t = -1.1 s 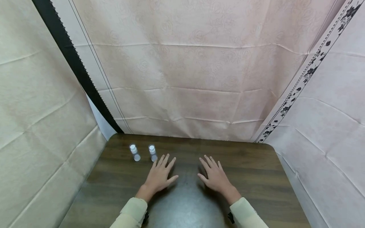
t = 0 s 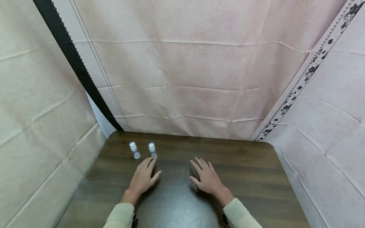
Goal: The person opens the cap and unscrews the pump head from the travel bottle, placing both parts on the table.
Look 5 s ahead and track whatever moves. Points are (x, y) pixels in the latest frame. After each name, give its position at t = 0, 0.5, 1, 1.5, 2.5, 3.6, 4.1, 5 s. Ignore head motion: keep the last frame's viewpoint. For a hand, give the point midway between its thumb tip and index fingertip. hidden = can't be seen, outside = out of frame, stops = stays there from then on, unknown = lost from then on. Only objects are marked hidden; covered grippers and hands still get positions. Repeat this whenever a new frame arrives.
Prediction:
small clear travel bottle: (153, 153) (153, 153) (153, 153) (154, 154) (153, 153) (160, 153) (167, 152) (178, 152)
clear plastic cap: (151, 145) (151, 145) (151, 145) (151, 145) (152, 145) (164, 143) (175, 145) (189, 148)
white pump head: (152, 148) (152, 148) (152, 148) (152, 148) (152, 148) (163, 146) (173, 146) (186, 149)
left hand: (157, 165) (149, 159) (149, 154) (151, 151) (153, 152) (161, 150) (168, 151) (178, 152)

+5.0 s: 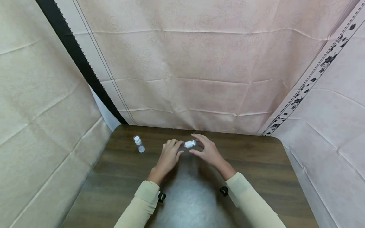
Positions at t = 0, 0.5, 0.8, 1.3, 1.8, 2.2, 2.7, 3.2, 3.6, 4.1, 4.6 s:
small clear travel bottle: (182, 147) (187, 147) (190, 149) (195, 149) (197, 150) (198, 152) (199, 153) (198, 156) (194, 156) (192, 155) (190, 155)
clear plastic cap: (193, 143) (198, 145) (201, 147) (205, 149) (207, 151) (208, 153) (210, 154) (210, 155) (211, 154) (213, 153) (216, 148)
white pump head: (190, 144) (195, 146) (198, 148) (203, 149) (204, 151) (205, 153) (206, 154) (207, 155) (202, 155) (200, 153) (198, 153)
left hand: (182, 147) (185, 148) (188, 149) (193, 150) (195, 151) (195, 152) (197, 154) (198, 156) (194, 156) (192, 156) (191, 154)
right hand: (189, 143) (191, 146) (194, 148) (199, 149) (201, 150) (201, 152) (202, 154) (203, 155) (206, 156) (209, 153) (212, 149)

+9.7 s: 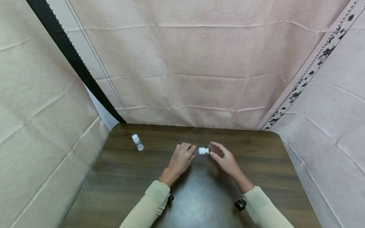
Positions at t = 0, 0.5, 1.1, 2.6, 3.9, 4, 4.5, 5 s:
small clear travel bottle: (196, 152) (200, 154) (202, 155) (201, 155) (201, 154) (202, 154) stops
white pump head: (204, 151) (207, 154) (208, 155) (209, 154) (208, 153) (208, 153) stops
left hand: (195, 151) (198, 152) (199, 152) (200, 154) stops

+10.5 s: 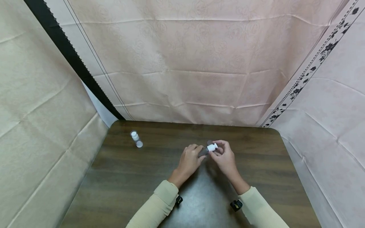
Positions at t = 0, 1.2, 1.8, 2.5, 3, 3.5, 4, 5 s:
small clear travel bottle: (203, 152) (203, 155) (204, 156) (197, 151) (191, 147) stops
white pump head: (212, 147) (212, 145) (216, 143) (220, 140) (224, 137) (225, 139) (223, 143) (223, 146)
left hand: (204, 152) (207, 153) (206, 157) (200, 152) (194, 148) (191, 146) stops
right hand: (211, 147) (212, 146) (216, 145) (220, 141) (224, 138) (224, 139) (223, 142) (221, 144)

